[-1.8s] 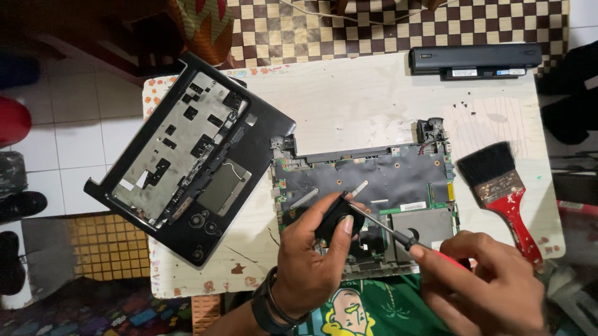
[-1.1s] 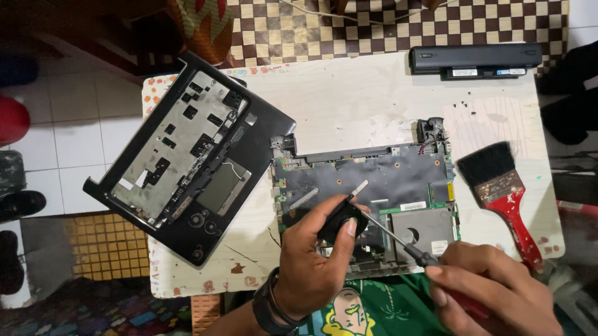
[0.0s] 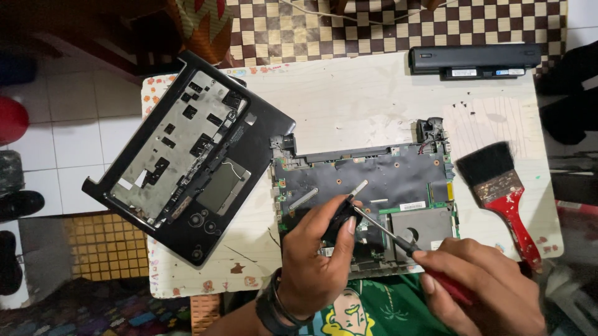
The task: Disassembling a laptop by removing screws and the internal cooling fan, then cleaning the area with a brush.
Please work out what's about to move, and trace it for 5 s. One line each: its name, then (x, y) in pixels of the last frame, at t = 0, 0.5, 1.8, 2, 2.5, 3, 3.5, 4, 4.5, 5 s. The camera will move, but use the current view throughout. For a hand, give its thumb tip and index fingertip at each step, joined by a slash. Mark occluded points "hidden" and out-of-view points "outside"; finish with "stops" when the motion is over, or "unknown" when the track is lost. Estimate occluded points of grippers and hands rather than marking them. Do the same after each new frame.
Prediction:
small black laptop cooling fan: (341, 220) (337, 218) (343, 220) (339, 219) (334, 215) (335, 214) (331, 215) (328, 213) (331, 213) (335, 217)
red-handled screwdriver: (416, 253) (415, 247) (418, 244) (413, 242) (414, 231) (413, 228) (404, 228) (400, 228) (401, 232) (408, 232)
left hand: (350, 221)/(350, 197) (346, 221)/(339, 195) (351, 222)/(349, 198) (345, 221)/(343, 195) (343, 216)/(338, 194) (340, 216)/(339, 193) (338, 217)/(332, 193) (334, 212)/(330, 189) (338, 216)/(332, 194) (341, 219)/(339, 196)
right hand: (423, 276)/(418, 255) (433, 271)/(423, 231) (422, 252)/(441, 229) (427, 257)/(413, 234) (428, 256)/(457, 219) (442, 248)/(458, 236) (436, 247)/(430, 230) (424, 258)/(434, 228) (427, 256)/(433, 240) (440, 245)/(430, 247)

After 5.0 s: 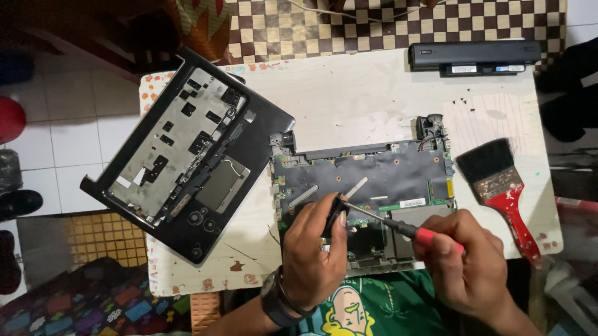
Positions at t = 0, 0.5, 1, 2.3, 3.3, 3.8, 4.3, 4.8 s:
small black laptop cooling fan: (334, 216) (336, 217) (349, 222) (333, 208) (309, 219) (318, 216) stops
red-handled screwdriver: (407, 230) (403, 238) (474, 256) (510, 221) hidden hidden hidden hidden
red-handled paintbrush with black bristles: (501, 192) (501, 192) (501, 192) (501, 192) (498, 190) (510, 193) (400, 214) (393, 259)
left hand: (340, 217)/(338, 194) (343, 218)/(344, 195) (359, 227)/(343, 196) (342, 215)/(329, 185) (302, 195)/(317, 197) (312, 193)/(328, 189) (320, 199)/(335, 199) (309, 202)/(326, 205)
right hand: (439, 243)/(429, 245) (447, 250)/(413, 243) (544, 240)/(498, 261) (595, 228)/(514, 216) (505, 202)/(532, 187) (507, 219)/(528, 221) (415, 256)/(421, 223) (416, 284)/(420, 246)

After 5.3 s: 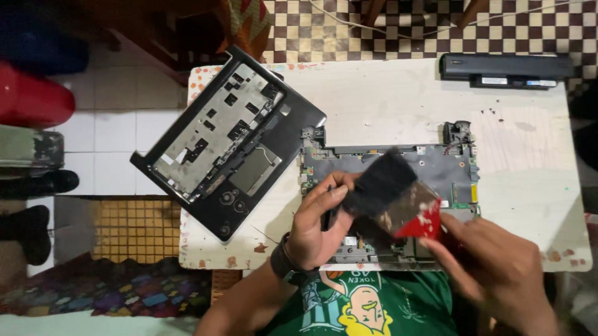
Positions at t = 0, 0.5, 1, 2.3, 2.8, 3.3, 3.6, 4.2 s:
small black laptop cooling fan: (332, 207) (329, 206) (328, 198) (336, 185) (340, 187) (329, 195) (332, 194) (340, 191)
red-handled paintbrush with black bristles: (415, 215) (396, 238) (433, 204) (402, 221) (384, 206) (399, 229) (402, 232) (412, 213)
left hand: (341, 193)/(348, 190) (327, 178)/(369, 165) (315, 174)/(359, 163) (302, 171)/(345, 166) (323, 175)/(341, 164) (326, 192)/(322, 176) (333, 191)/(317, 179) (338, 187)/(328, 172)
right hand: (424, 254)/(432, 220) (421, 262)/(422, 226) (440, 247)/(450, 212) (415, 247)/(417, 223) (395, 230)/(384, 214) (416, 249)/(414, 218) (420, 257)/(419, 227) (434, 241)/(437, 209)

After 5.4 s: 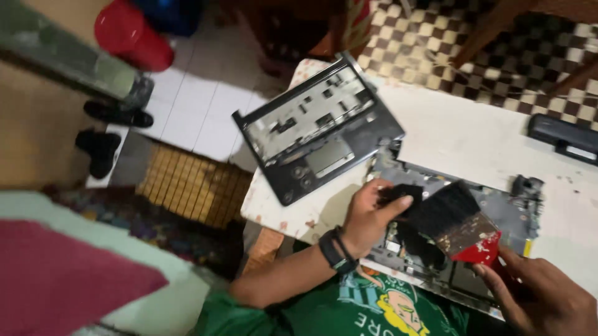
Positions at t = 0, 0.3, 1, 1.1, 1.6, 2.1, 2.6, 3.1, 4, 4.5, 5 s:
small black laptop cooling fan: (402, 199) (400, 199) (410, 202) (412, 200) (414, 198) (410, 199) (416, 197) (417, 207) (405, 204) (402, 200) (377, 192)
red-handled paintbrush with black bristles: (474, 240) (466, 239) (506, 219) (498, 223) (545, 214) (516, 223) (503, 235) (485, 239) (520, 214) (484, 225) outside
left hand: (405, 200)/(395, 191) (402, 202)/(393, 190) (410, 205)/(401, 193) (409, 203)/(403, 192) (408, 199)/(406, 189) (408, 195)/(405, 187) (417, 189)/(417, 173) (423, 189)/(440, 185) (398, 180)/(432, 192) (392, 174)/(424, 183) (395, 190)/(390, 180)
right hand: (480, 271)/(495, 249) (478, 261)/(482, 247) (502, 261)/(515, 237) (491, 267)/(502, 241) (502, 260)/(524, 232) (494, 270)/(509, 242) (488, 274)/(499, 251) (474, 275)/(483, 247) (491, 256)/(501, 232) (471, 264)/(480, 241) outside

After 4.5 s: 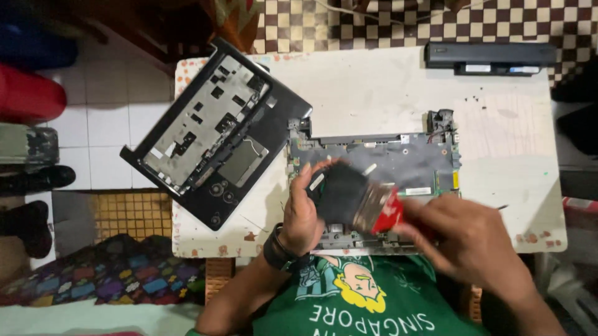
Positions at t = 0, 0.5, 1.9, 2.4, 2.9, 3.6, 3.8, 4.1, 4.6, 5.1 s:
small black laptop cooling fan: (322, 188) (293, 191) (316, 224) (312, 224) stops
red-handled paintbrush with black bristles: (381, 210) (530, 158) (508, 172) stops
left hand: (303, 165)/(339, 161) (307, 183)/(304, 171) (321, 239)/(323, 215) (314, 224)/(314, 199) (322, 238)/(318, 201) (311, 238)/(310, 206) (312, 238)/(310, 206) (314, 236)/(311, 201) (306, 242)/(306, 201) (295, 236)/(297, 203)
right hand: (404, 230)/(405, 203) (529, 182)/(548, 172) (503, 191)/(516, 194) (519, 189)/(538, 184) (353, 241)/(354, 212) (353, 220)/(351, 198) (356, 220)/(355, 198) (356, 225)/(354, 201) (336, 244)/(329, 220) (331, 242)/(326, 217)

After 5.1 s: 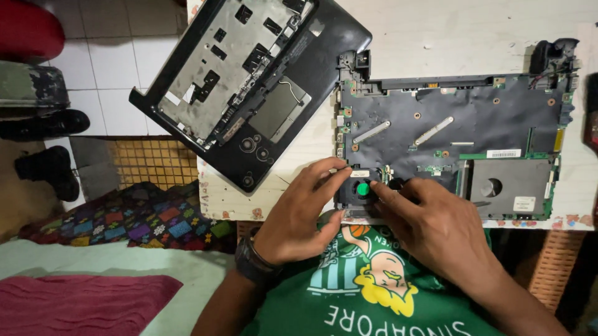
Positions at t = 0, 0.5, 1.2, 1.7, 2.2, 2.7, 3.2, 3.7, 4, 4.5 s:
long black plastic speaker bar with wire: (259, 95) (259, 95) (259, 95) (263, 108) (389, 176) (402, 211) (391, 211) (390, 211) (391, 212) (396, 211)
left hand: (343, 209)/(350, 171) (342, 211)/(348, 170) (259, 153)/(246, 126) (232, 138)/(232, 127) (319, 188)/(324, 175) (367, 215)/(372, 207) (351, 224)/(346, 209) (349, 221)/(345, 212) (357, 223)/(348, 213) (359, 221)/(351, 213)
right hand: (381, 214)/(377, 185) (370, 211)/(382, 170) (369, 210)/(379, 169) (378, 211)/(384, 168) (459, 195)/(461, 157) (462, 226)/(449, 199) (475, 243)/(446, 203) (468, 232)/(444, 205) (469, 231)/(446, 202) (472, 232)/(457, 204)

